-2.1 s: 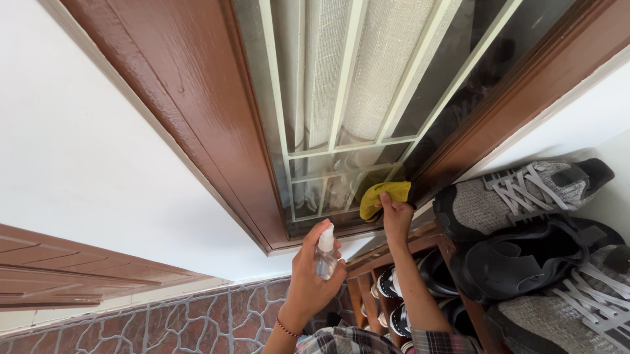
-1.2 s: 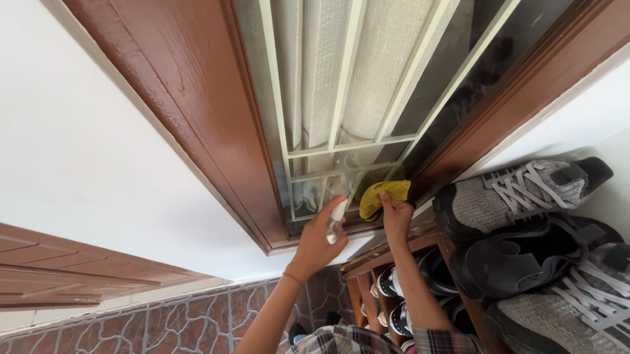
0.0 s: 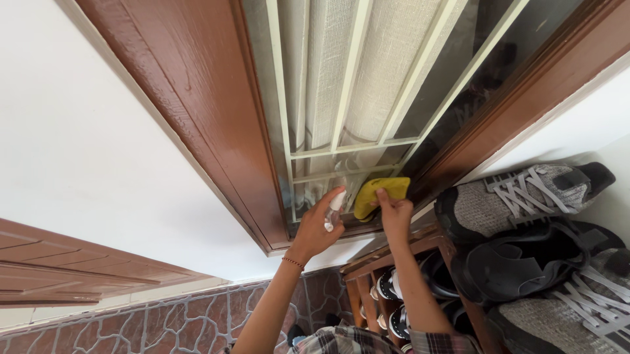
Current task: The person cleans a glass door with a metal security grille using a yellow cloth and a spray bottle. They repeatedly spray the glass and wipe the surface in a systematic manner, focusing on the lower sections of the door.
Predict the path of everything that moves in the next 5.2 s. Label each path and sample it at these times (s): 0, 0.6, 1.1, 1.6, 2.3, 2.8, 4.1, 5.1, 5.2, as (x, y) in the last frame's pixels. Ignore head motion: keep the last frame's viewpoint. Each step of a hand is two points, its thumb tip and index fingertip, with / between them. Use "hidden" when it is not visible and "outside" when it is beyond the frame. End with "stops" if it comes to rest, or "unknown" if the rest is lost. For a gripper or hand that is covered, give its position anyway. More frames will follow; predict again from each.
small clear spray bottle: (334, 211) (332, 212) (327, 215) (321, 216) (316, 215) (308, 215) (296, 215) (281, 222) (283, 222)
yellow cloth: (379, 194) (382, 195) (366, 204) (357, 202) (350, 203) (347, 197) (334, 197) (333, 204) (335, 203)
left hand: (339, 223)/(343, 187) (339, 225)/(341, 188) (334, 226)/(336, 191) (327, 228)/(328, 192) (322, 226)/(322, 190) (317, 225)/(315, 190) (306, 223)/(300, 190) (291, 230)/(283, 198) (291, 230)/(284, 198)
right hand: (379, 190)/(374, 195) (381, 191)/(379, 197) (367, 199)/(364, 207) (357, 197)/(354, 203) (349, 200)/(350, 204) (346, 193)/(346, 197) (327, 196)/(334, 201) (330, 201)/(333, 203) (332, 200)/(335, 202)

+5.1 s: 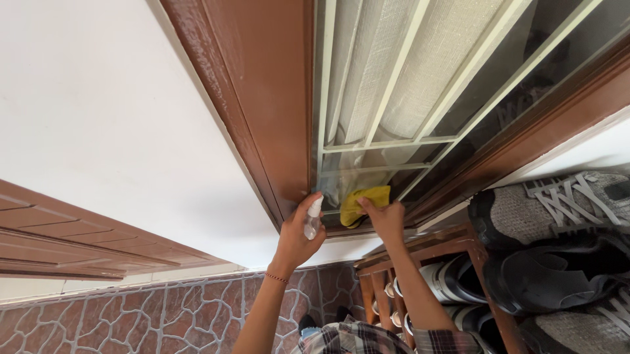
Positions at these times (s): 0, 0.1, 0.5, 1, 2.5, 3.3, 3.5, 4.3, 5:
small clear spray bottle: (313, 218) (316, 218) (315, 216) (297, 218) (301, 222) stops
yellow cloth: (363, 203) (365, 202) (362, 199) (335, 205) (334, 210) (342, 209) (333, 202) stops
left hand: (322, 226)/(318, 193) (322, 227)/(319, 194) (322, 224)/(316, 191) (307, 224)/(300, 194) (312, 227)/(303, 200) (312, 229)/(305, 201) stops
right hand: (361, 199)/(362, 202) (363, 199)/(365, 201) (359, 194)/(360, 197) (331, 202)/(335, 204) (332, 207)/(335, 209) (339, 206)/(341, 209) (330, 200)/(333, 204) (332, 202)/(334, 206) (330, 198)/(331, 201)

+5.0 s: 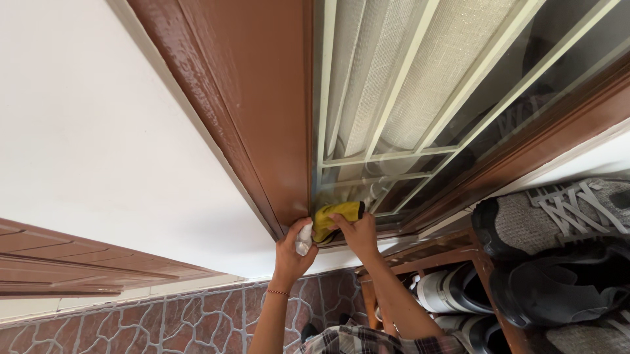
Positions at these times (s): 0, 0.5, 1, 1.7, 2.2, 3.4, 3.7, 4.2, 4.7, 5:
small clear spray bottle: (303, 240) (303, 241) (304, 242) (307, 245) (318, 251) (331, 253) (334, 254) stops
yellow cloth: (337, 217) (350, 225) (333, 229) (333, 228) (354, 217) (373, 220) (361, 217) (380, 214) (366, 226) (379, 211)
left hand: (314, 243)/(309, 220) (313, 245)/(309, 221) (314, 245)/(310, 222) (318, 249)/(310, 223) (329, 255)/(317, 226) (344, 258)/(333, 231) (347, 257)/(337, 232) stops
right hand: (332, 214)/(333, 217) (346, 222)/(350, 224) (328, 227)/(331, 226) (328, 227)/(331, 225) (346, 216)/(351, 219) (369, 219)/(371, 219) (355, 217)/(359, 219) (377, 212)/(378, 213) (363, 224)/(367, 226) (377, 209)/(377, 208)

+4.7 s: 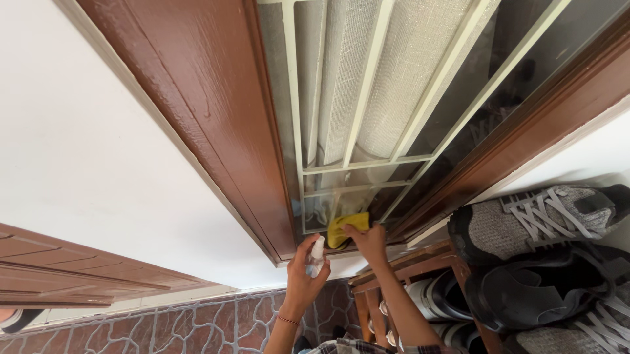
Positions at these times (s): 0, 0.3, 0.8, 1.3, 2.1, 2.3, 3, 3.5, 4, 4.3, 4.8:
small clear spray bottle: (315, 258) (317, 257) (321, 257) (325, 256) (333, 258) stops
yellow cloth: (348, 227) (358, 212) (356, 223) (345, 221) (355, 222) (371, 220) (373, 219) (360, 217) (388, 204) (359, 220) (387, 205)
left hand: (327, 261)/(317, 236) (329, 260)/(320, 235) (332, 261)/(324, 236) (336, 260)/(327, 235) (345, 261)/(335, 235) stops
right hand: (345, 225)/(349, 228) (356, 210)/(356, 209) (353, 222)/(358, 223) (341, 220)/(345, 221) (350, 221)/(355, 223) (367, 220)/(373, 223) (368, 217)/(373, 222) (356, 216)/(361, 218) (382, 203)/(387, 209) (354, 219)/(360, 222) (383, 204)/(386, 204)

